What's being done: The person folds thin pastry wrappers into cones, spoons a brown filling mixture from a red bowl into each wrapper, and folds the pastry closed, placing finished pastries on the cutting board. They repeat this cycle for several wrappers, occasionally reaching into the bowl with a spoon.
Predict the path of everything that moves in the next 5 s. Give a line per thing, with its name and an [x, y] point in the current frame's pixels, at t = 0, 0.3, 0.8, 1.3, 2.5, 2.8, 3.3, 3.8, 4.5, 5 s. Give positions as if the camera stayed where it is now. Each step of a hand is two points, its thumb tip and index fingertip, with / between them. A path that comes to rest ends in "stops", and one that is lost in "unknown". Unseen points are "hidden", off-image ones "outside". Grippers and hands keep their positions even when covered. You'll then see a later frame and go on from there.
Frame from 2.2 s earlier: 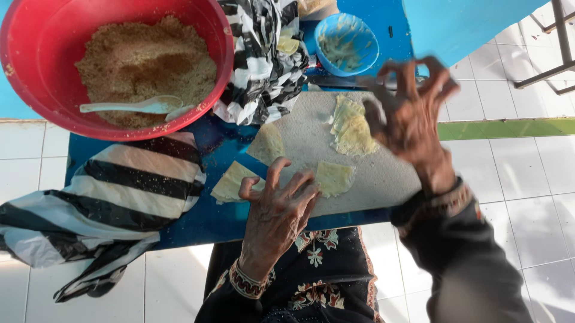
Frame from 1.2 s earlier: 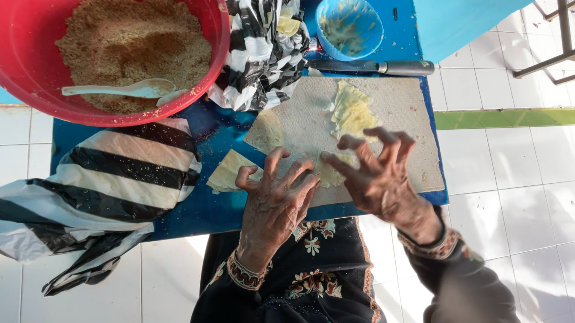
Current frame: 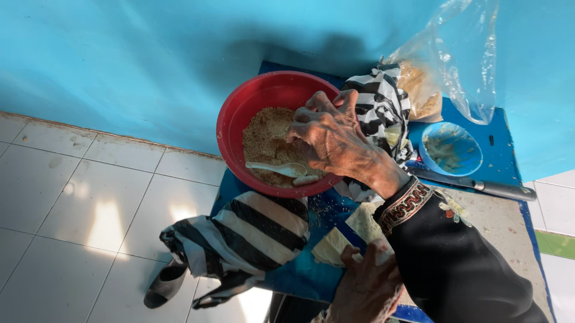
white plastic spoon: [279, 168] [279, 168] [279, 168] [279, 168] [279, 168] [279, 168] [296, 131] [305, 150] [321, 144] [468, 274]
small rolled pastry: [305, 179] [305, 179] [303, 184] [301, 188] [332, 225] [338, 224] stops
left hand: [400, 292]/[412, 263] [406, 271]/[409, 271] [399, 283]/[402, 285] [406, 285]/[404, 287] [404, 301]/[398, 278] [406, 294]/[413, 269] [396, 308]/[405, 275] [397, 313]/[406, 278] [413, 290]/[408, 276] [414, 303]/[423, 291]
right hand: [306, 160]/[292, 145] [297, 156]/[280, 145] [270, 166]/[268, 161] [299, 184]/[303, 178] [356, 262]/[345, 232] [308, 178]/[297, 161] [299, 149]/[294, 145] [309, 141]/[319, 147] [357, 125]/[343, 129] [538, 278]/[517, 271]

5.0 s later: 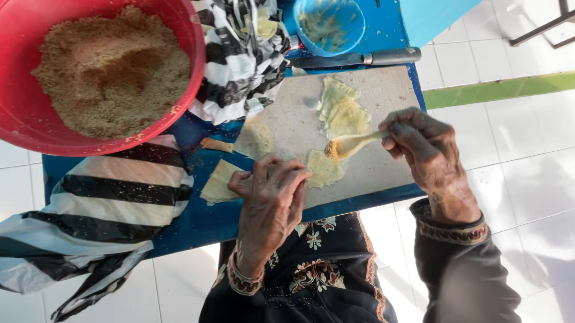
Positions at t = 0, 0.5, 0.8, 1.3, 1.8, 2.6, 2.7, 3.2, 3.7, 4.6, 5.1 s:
white plastic spoon: [354, 143] [339, 163] [344, 161] [336, 169] [339, 172] [155, 113] [149, 108] stops
left hand: [304, 188]/[307, 174] [316, 192]/[304, 173] [314, 192]/[303, 173] [312, 192]/[303, 174] [315, 191]/[305, 172] [310, 184]/[300, 169] [311, 184]/[301, 168] [312, 185]/[303, 177] [318, 182]/[316, 173] [318, 182]/[317, 173] [323, 188]/[316, 172]
right hand: [399, 124]/[383, 124] [381, 162]/[375, 157] [382, 168]/[382, 159] [379, 186]/[369, 176] [384, 191]/[377, 181] [217, 146]/[193, 99] [249, 151]/[231, 110] [347, 163]/[350, 156] [336, 170]/[336, 159] [340, 186]/[330, 168] [336, 182]/[329, 165]

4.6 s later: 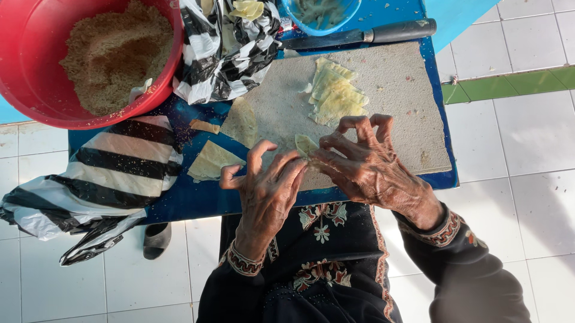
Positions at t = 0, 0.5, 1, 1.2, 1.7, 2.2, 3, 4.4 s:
thin pastry wrapper: [307, 149] [306, 148] [304, 148] [302, 149] [302, 148] [303, 147] [302, 142] [278, 146]
left hand: [305, 170]/[303, 160] [309, 177]/[301, 159] [302, 163]/[304, 151] [301, 163]/[303, 153] [307, 167]/[302, 158] [303, 167]/[305, 148] [302, 159]/[302, 147] [278, 145]/[270, 113]
right hand: [328, 176]/[313, 155] [324, 171]/[315, 152] [314, 163]/[310, 152] [315, 166]/[303, 150] [312, 162]/[306, 149] [323, 165]/[310, 144] [311, 152]/[308, 137] [294, 151]/[289, 112]

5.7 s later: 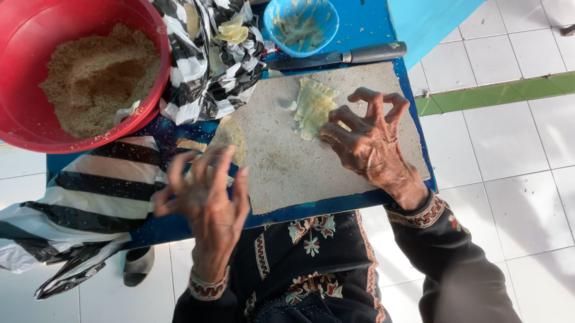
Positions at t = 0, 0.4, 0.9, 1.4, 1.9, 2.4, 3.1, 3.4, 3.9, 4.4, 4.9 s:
thin pastry wrapper: [189, 175] [188, 155] stops
thin pastry wrapper: [314, 117] [314, 117] [317, 115] [333, 110] [289, 175] [293, 187] [296, 183] stops
left hand: [247, 166]/[233, 148] [300, 152]/[298, 123] [308, 148]/[303, 116] [315, 154]/[309, 122] [274, 193]/[274, 170] [280, 213]/[270, 191] [296, 212]/[285, 192] [297, 217]/[285, 189] [301, 217]/[287, 189] [300, 216]/[285, 188] [299, 223]/[286, 195]
right hand: [325, 142]/[326, 129] [320, 140]/[325, 128] [329, 134]/[333, 123] [352, 99]/[347, 100] [307, 196]/[294, 183] [314, 198]/[315, 184] [274, 132]/[251, 125] [300, 67]/[294, 28] [281, 63]/[274, 36] [291, 63]/[291, 34] [314, 170]/[299, 171]

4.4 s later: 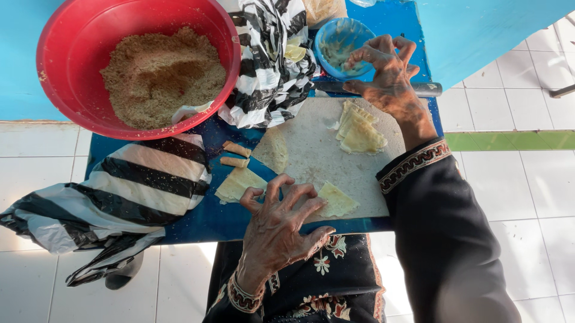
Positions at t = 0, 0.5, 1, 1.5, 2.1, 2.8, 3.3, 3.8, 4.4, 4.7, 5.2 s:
white plastic spoon: [190, 111] [190, 111] [190, 111] [190, 111] [190, 111] [182, 101] [182, 78] [188, 69] [248, 76] [333, 158] [354, 204]
left hand: [333, 237]/[320, 208] [334, 244]/[322, 215] [331, 245]/[319, 218] [330, 245]/[317, 219] [332, 243]/[318, 218] [327, 230]/[315, 205] [324, 232]/[321, 193] [329, 232]/[320, 193] [329, 214]/[319, 198] [324, 226]/[317, 214] [317, 229]/[309, 206]
right hand: [338, 91]/[344, 66] [351, 193]/[339, 193] [359, 213]/[339, 197] [353, 215]/[331, 206] [370, 226]/[346, 216] [221, 103]/[198, 95] [199, 67]/[207, 73] [204, 74]/[208, 66] [297, 69]/[286, 70] [384, 156]/[369, 154] [389, 210]/[381, 204]

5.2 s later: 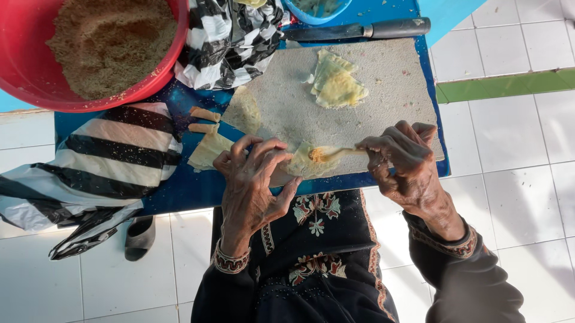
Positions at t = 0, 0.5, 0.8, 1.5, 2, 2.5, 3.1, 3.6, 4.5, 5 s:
white plastic spoon: [334, 153] [326, 155] [326, 157] [338, 158] [338, 161] [339, 162] [221, 8] [156, 58] stops
left hand: [299, 182]/[288, 159] [298, 180]/[287, 161] [299, 181]/[288, 161] [291, 183]/[283, 165] [281, 176]/[275, 168] [295, 178]/[292, 169] [299, 169]/[294, 164] [307, 172]/[291, 163] [303, 170]/[291, 162] [301, 178]/[301, 168]
right hand: [372, 155]/[363, 149] [358, 175]/[351, 155] [359, 179]/[351, 162] [377, 165]/[371, 157] [374, 171]/[370, 165] [377, 172]/[371, 166] [261, 47]/[265, 5] [292, 120]/[282, 93] [324, 174]/[326, 161] [334, 172]/[337, 160]

